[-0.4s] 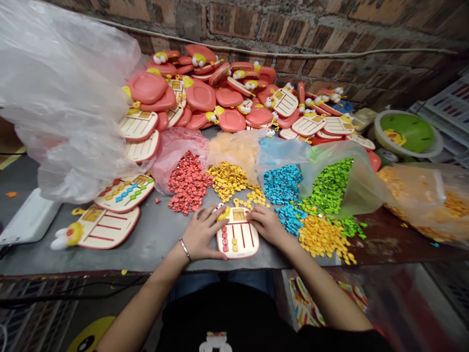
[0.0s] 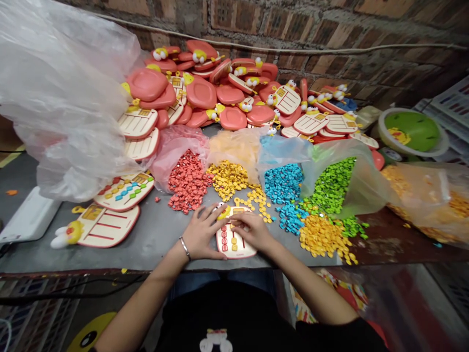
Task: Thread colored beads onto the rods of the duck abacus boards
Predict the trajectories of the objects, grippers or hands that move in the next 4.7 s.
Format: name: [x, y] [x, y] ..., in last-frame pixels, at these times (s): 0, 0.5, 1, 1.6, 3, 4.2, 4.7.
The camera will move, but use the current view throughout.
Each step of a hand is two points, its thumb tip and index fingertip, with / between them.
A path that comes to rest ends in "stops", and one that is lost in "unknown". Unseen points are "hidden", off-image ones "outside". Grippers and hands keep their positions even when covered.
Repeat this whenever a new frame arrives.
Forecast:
right hand: [233, 230]/[230, 223] [248, 194]/[244, 196] [253, 193]/[247, 193] [249, 212]/[244, 216] [250, 211]/[246, 214] [234, 229]/[231, 221] [277, 186]/[273, 183]

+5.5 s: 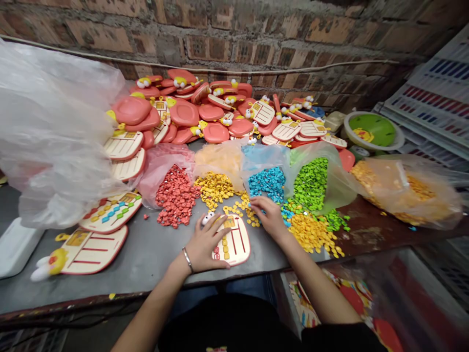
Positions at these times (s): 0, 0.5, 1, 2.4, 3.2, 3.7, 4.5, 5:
blue bead: [251, 203] [238, 228] [237, 254] stops
blue bead: hidden hidden hidden hidden [241, 213] [238, 229] [235, 248] [235, 248]
right hand: [252, 206]/[249, 207] [238, 227]/[236, 228] [249, 221]/[246, 217] [257, 210]/[253, 210] [242, 215]/[240, 214] [239, 228]/[235, 231] [256, 206]/[251, 206] [239, 222]/[234, 223]

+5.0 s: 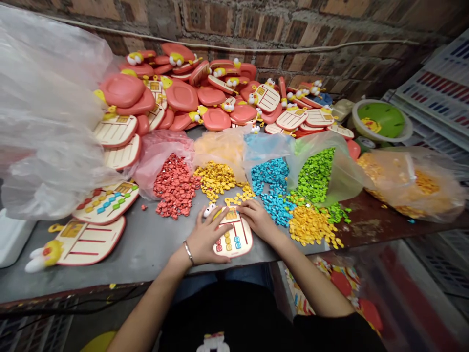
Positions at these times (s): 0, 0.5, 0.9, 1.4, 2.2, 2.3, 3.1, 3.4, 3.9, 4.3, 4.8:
green bead: hidden hidden hidden hidden hidden hidden [311, 182] [246, 206] [248, 243] stops
right hand: [240, 214]/[236, 214] [235, 232]/[234, 234] [254, 198]/[249, 199] [239, 209]/[235, 207] [234, 227]/[231, 223] [238, 227]/[235, 221] [309, 182]/[305, 182] [251, 207]/[248, 209] [254, 214]/[255, 218] [278, 193]/[274, 191] [255, 200]/[254, 198]

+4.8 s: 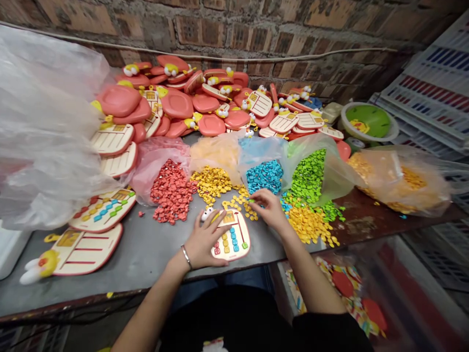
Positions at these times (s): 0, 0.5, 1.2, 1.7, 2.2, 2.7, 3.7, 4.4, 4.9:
green bead: [250, 200] [240, 224] [240, 224] [240, 224] [240, 224] [240, 224] [240, 224] [240, 224] [243, 239]
right hand: [251, 202]/[249, 200] [239, 222]/[241, 227] [281, 201]/[277, 203] [252, 207]/[248, 208] [246, 204]/[244, 204] [240, 210]/[236, 212] [236, 208]/[233, 208] [236, 215]/[233, 216] [265, 225]/[259, 222]

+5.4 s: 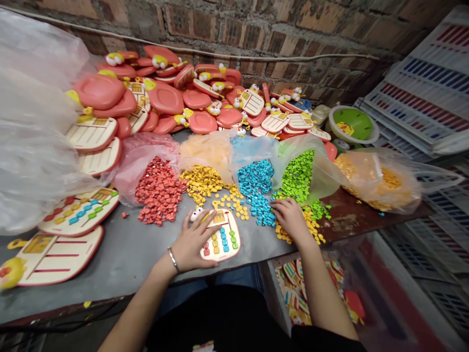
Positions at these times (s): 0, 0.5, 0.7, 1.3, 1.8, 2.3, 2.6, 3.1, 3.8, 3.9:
right hand: [273, 209]/[268, 207] [258, 205]/[253, 205] [231, 211]/[228, 210] [240, 214]/[237, 215] [239, 222]/[235, 223] [241, 223]/[236, 225] [238, 218]/[234, 221] [226, 212]/[227, 218] [228, 214]/[228, 210] [228, 214]/[229, 210]

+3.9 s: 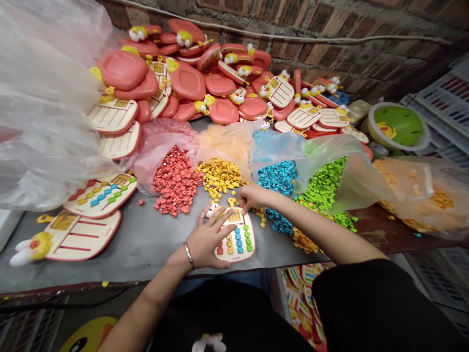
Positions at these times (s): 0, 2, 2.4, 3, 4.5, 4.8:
cream and red duck abacus board: [224, 111] [224, 111] [224, 111] [247, 85] [226, 234] [226, 232]
red bead: hidden hidden hidden hidden [241, 189] [239, 203]
left hand: [228, 267]/[236, 227] [216, 234]/[217, 226] [210, 223]/[211, 220] [207, 226]/[211, 222] [219, 266]/[216, 224] [218, 262]/[215, 222]
right hand: [244, 213]/[245, 209] [329, 175]/[323, 169] [203, 126]/[207, 116] [265, 78]/[262, 50] [242, 193]/[241, 186] [239, 206]/[239, 204]

